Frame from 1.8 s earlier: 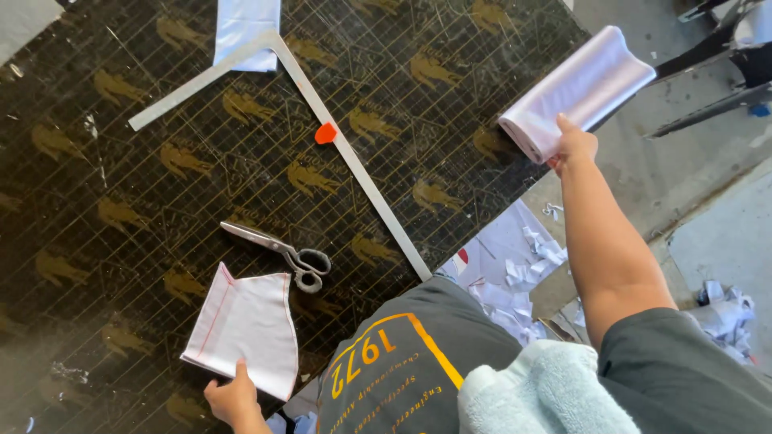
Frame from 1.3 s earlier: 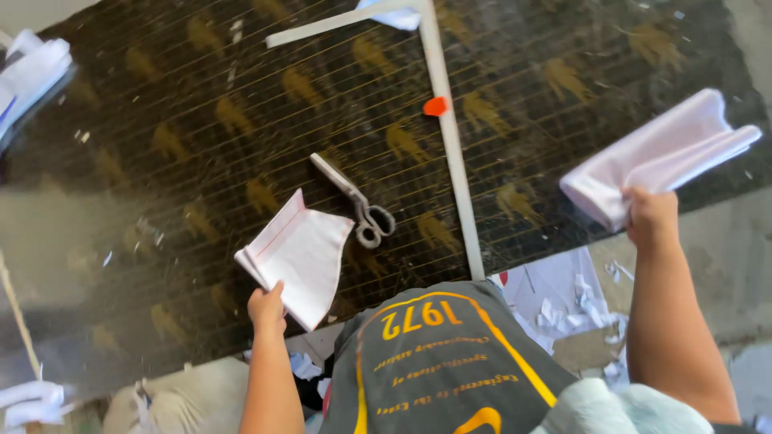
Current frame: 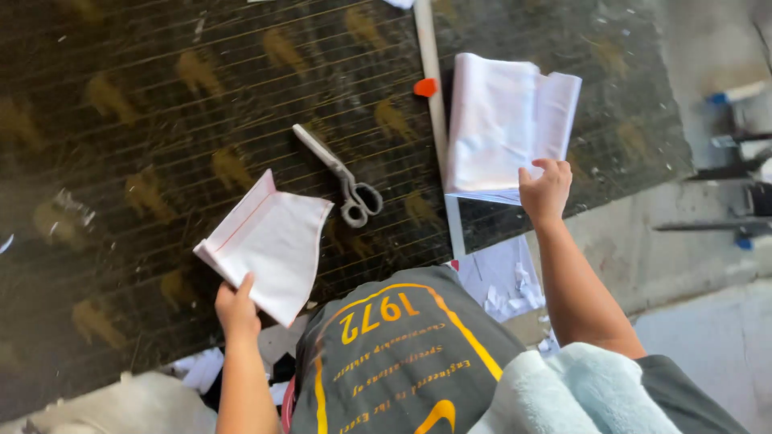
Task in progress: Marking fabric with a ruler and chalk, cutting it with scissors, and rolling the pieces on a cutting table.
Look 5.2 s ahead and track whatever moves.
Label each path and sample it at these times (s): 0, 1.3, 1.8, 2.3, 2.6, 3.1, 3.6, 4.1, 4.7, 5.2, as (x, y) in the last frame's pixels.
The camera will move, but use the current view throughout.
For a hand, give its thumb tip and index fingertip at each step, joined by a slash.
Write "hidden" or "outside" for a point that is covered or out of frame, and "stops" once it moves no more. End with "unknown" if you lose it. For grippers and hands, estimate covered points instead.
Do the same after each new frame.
small white fabric piece with red stripes: (268, 245) (282, 244) (376, 222) (410, 212) (446, 182) (488, 191) (522, 121) (479, 133) (542, 141) (530, 173)
large folded lavender fabric: (507, 130) (481, 123) (481, 123) (481, 123) (481, 123) (481, 123) (481, 123) (470, 124) (520, 141) (508, 161)
pale fabric sleeve piece: hidden (487, 122) (495, 120) (627, 64) (627, 64) (627, 64) (627, 64) (627, 64) hidden hidden
left hand: (254, 269)/(239, 270) (266, 248)/(256, 240) (344, 221)/(334, 204) (407, 201)/(395, 184) (481, 149)/(468, 128) (508, 156)/(502, 140) (497, 99)/(490, 97) (395, 130)/(362, 126) (526, 170)/(521, 139) (497, 209)/(499, 173)
right hand: (521, 168)/(535, 163) (378, 221)/(380, 222) (481, 135)/(492, 130) (443, 183)/(412, 207) (495, 181)/(477, 191) (522, 195)/(507, 188) (576, 130)/(585, 118) (537, 168)/(553, 164) (511, 196)/(517, 192) (491, 216)/(499, 219)

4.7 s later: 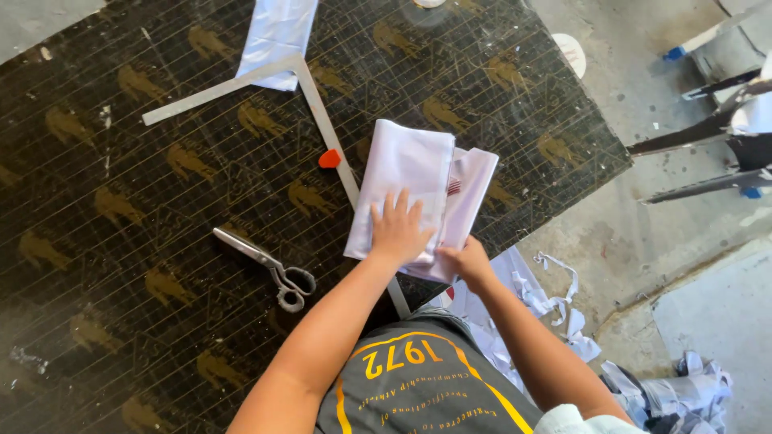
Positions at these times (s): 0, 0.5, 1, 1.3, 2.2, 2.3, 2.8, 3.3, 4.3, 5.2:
small white fabric piece with red stripes: (451, 187) (451, 218) hidden hidden hidden hidden hidden hidden hidden hidden
large folded lavender fabric: (420, 199) (417, 218) (397, 215) (382, 236) (381, 244) (378, 244) (365, 268) outside outside outside
white fabric tie strip: hidden hidden hidden hidden hidden hidden hidden hidden outside (163, 402)
left hand: (431, 228)/(420, 198) (416, 270)/(414, 230) (387, 262)/(381, 250) (367, 288)/(364, 276) (383, 242)/(381, 227) (377, 229)/(378, 218) (381, 295)/(360, 231) outside outside outside
right hand: (433, 249)/(443, 240) (419, 273)/(434, 270) (444, 236)/(422, 222) (429, 247)/(404, 239) (399, 259)/(387, 236) (395, 256)/(379, 228) (380, 291)/(361, 247) outside/(149, 420) outside (177, 367)/(171, 362)

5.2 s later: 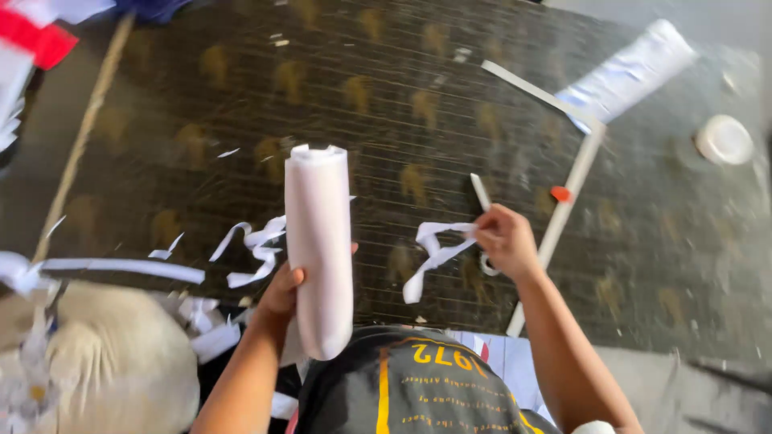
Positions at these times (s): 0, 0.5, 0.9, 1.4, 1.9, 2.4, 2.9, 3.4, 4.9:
large folded lavender fabric: (318, 251) (448, 251) (410, 244) (390, 231) (394, 262) (389, 268) (391, 274) (391, 271) (404, 254)
white fabric tie strip: (432, 251) (459, 270) (436, 268) (425, 274) (414, 292) (418, 291) (410, 265) (411, 265) (412, 251)
left hand: (307, 275)/(336, 246) (430, 249)/(455, 261) (403, 248)/(412, 253) (384, 244)/(394, 244) (399, 290)/(379, 249) (371, 241)/(374, 243) (401, 274)/(406, 274) (393, 272)/(393, 272) (405, 240)/(407, 246)
right hand: (474, 236)/(472, 229) (480, 270)/(483, 263) (444, 268)/(444, 255) (420, 269)/(417, 261) (425, 301)/(420, 314) (425, 298)/(437, 302) (408, 266)/(404, 270) (404, 256)/(402, 262) (419, 258)/(421, 260)

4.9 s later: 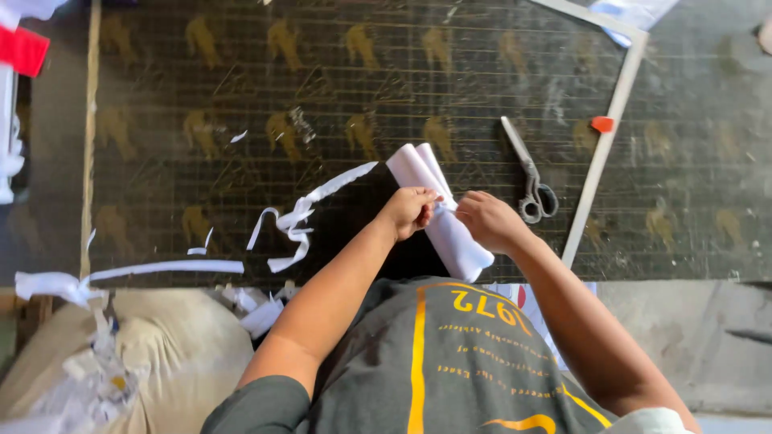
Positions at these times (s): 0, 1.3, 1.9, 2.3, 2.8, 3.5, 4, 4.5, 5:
large folded lavender fabric: (439, 211) (400, 204) (392, 190) (390, 185) (430, 190) outside outside stops
white fabric tie strip: (444, 206) (428, 197) (425, 208) (427, 212) (476, 237) outside outside stops
left hand: (436, 196)/(440, 202) (427, 196)/(432, 192) (418, 205)/(415, 211) (413, 199)/(406, 207) (464, 266)/(457, 236) (462, 280)/(470, 266) (441, 300)/(443, 293) (445, 291)/(437, 291) (607, 332)/(592, 332)
right hand: (456, 214)/(459, 215) (428, 188)/(428, 186) (426, 214)/(432, 216) (439, 231)/(441, 224) (450, 283)/(478, 257) outside (454, 409)/(454, 400) (483, 422)/(480, 424) outside

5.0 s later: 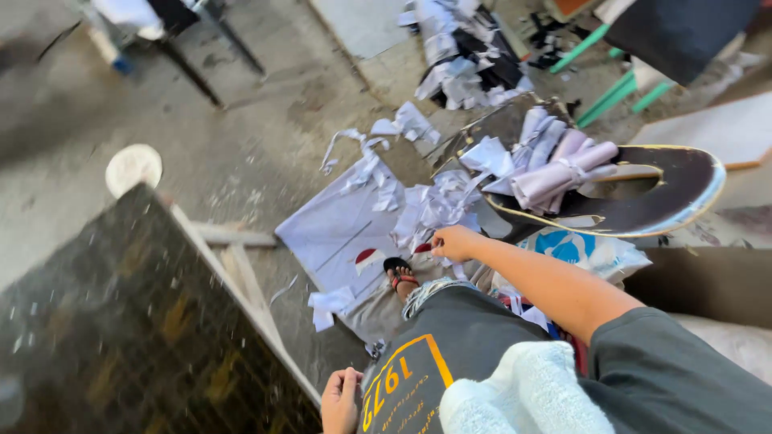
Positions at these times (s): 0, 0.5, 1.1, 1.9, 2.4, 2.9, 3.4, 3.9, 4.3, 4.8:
left hand: (352, 372)/(361, 379) (338, 216)/(333, 230) (306, 85)/(294, 93) outside outside outside outside outside outside (599, 6)/(599, 11)
right hand: (433, 254)/(436, 250) (467, 204)/(466, 207) (452, 149)/(450, 157) (568, 31)/(563, 39) (527, 104)/(521, 103) (692, 7)/(682, 20) outside outside (621, 53)/(615, 55) (447, 120)/(440, 121)

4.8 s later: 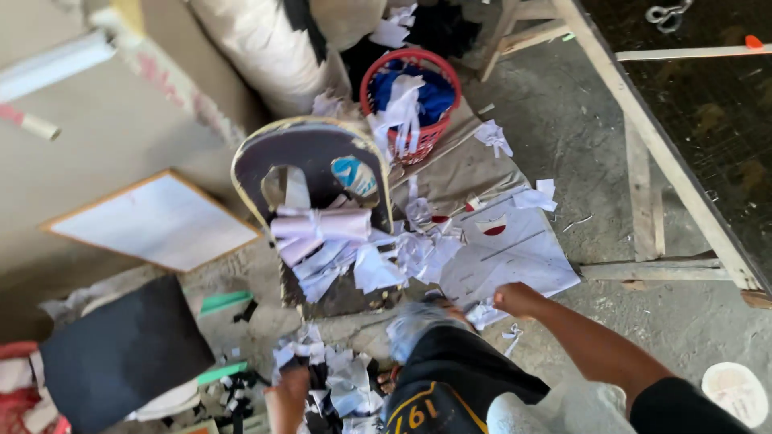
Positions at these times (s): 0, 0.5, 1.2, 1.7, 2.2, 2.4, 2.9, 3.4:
bunch of white fabric scraps: (401, 111) (401, 111) (432, 76) (438, 75) hidden hidden hidden hidden
left hand: (304, 376)/(301, 373) (456, 307)/(456, 311) (444, 93)/(436, 101) (463, 51)/(450, 60) outside outside (375, 19)/(365, 40) outside
right hand: (497, 306)/(502, 309) (620, 169)/(618, 171) (646, 71)/(667, 72) outside outside outside outside outside

